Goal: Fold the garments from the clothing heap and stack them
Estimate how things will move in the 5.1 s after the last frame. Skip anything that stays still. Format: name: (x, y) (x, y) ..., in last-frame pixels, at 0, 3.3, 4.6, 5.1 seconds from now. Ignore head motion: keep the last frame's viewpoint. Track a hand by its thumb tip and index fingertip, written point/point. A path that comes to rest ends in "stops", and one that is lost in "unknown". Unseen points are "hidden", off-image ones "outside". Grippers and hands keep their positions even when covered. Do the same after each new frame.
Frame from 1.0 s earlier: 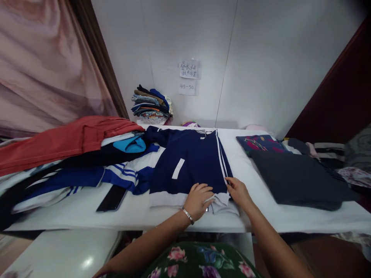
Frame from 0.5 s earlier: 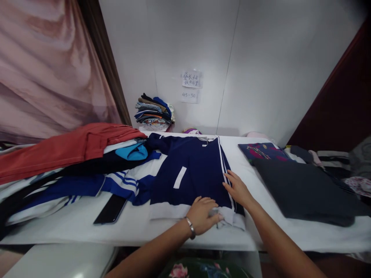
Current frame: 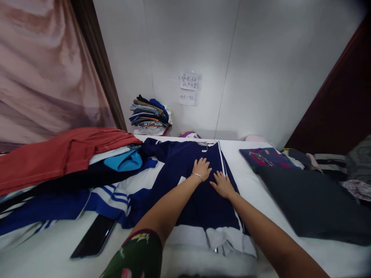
navy jacket with white stripes and trim: (196, 185) (197, 192) (212, 187) (218, 185)
left hand: (209, 169)/(208, 164) (150, 208)/(150, 199) (188, 206)/(188, 197) (227, 214)/(224, 207)

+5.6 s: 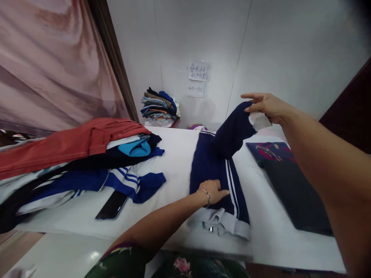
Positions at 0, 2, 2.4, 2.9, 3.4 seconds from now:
navy jacket with white stripes and trim: (216, 171) (214, 172) (216, 170) (217, 172) (192, 179)
left hand: (229, 192)/(220, 191) (203, 168)/(203, 164) (200, 180)/(191, 170) (203, 196)/(198, 184) (159, 192)/(162, 177)
right hand: (247, 108)/(244, 98) (201, 218)/(194, 194) (210, 209)/(205, 186) (241, 183)/(240, 175) (228, 199)/(231, 182)

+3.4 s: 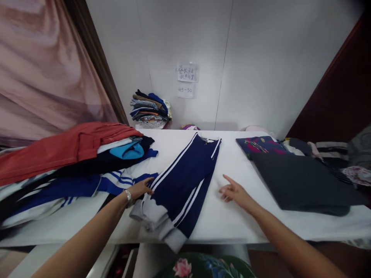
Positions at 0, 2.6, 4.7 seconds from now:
navy jacket with white stripes and trim: (187, 176) (222, 180) (192, 182)
left hand: (155, 191)/(157, 177) (172, 172)/(169, 167) unknown
right hand: (221, 190)/(223, 176) (285, 173)/(287, 165) (225, 161)/(222, 157)

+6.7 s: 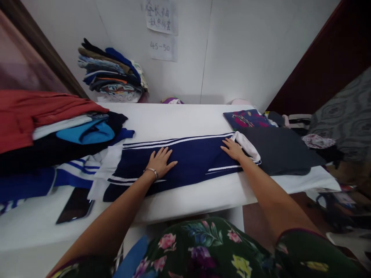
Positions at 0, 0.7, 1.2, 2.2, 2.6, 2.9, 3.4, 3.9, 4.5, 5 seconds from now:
left hand: (176, 160)/(172, 150) (189, 179)/(192, 169) (190, 180)/(193, 169) (191, 175)/(189, 162) (193, 177)/(190, 163) (190, 176)/(187, 167) (122, 175)/(122, 171) (133, 150)/(131, 145) (151, 150)/(147, 144) (151, 151)/(146, 144)
right hand: (221, 146)/(221, 141) (236, 169)/(231, 165) (240, 164)/(232, 160) (219, 157)/(217, 144) (199, 158)/(199, 148) (201, 158)/(200, 149) (203, 158)/(200, 151) (202, 158)/(201, 149) (199, 157)/(200, 148) (206, 135)/(206, 132)

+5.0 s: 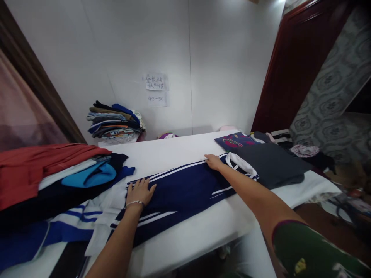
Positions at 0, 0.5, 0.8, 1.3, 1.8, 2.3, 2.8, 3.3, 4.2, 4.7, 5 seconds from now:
right hand: (205, 161)/(204, 158) (219, 158)/(220, 158) (223, 156)/(224, 157) (222, 155)/(224, 155) (206, 171)/(206, 165) (220, 184)/(218, 176) (227, 170)/(225, 164) (224, 169)/(224, 165) (221, 167)/(220, 167) (218, 164)/(220, 160) (221, 164)/(222, 159)

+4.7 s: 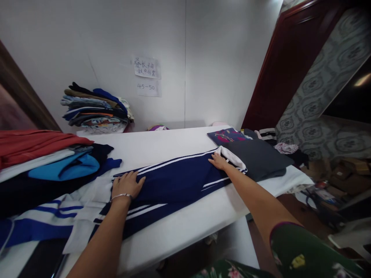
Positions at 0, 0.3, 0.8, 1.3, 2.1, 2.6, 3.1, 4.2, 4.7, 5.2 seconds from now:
right hand: (209, 158)/(211, 154) (212, 158)/(213, 153) (228, 158)/(227, 157) (226, 157)/(226, 157) (233, 160)/(230, 156) (244, 160)/(243, 159) (241, 165)/(242, 163) (220, 154)/(220, 153) unknown

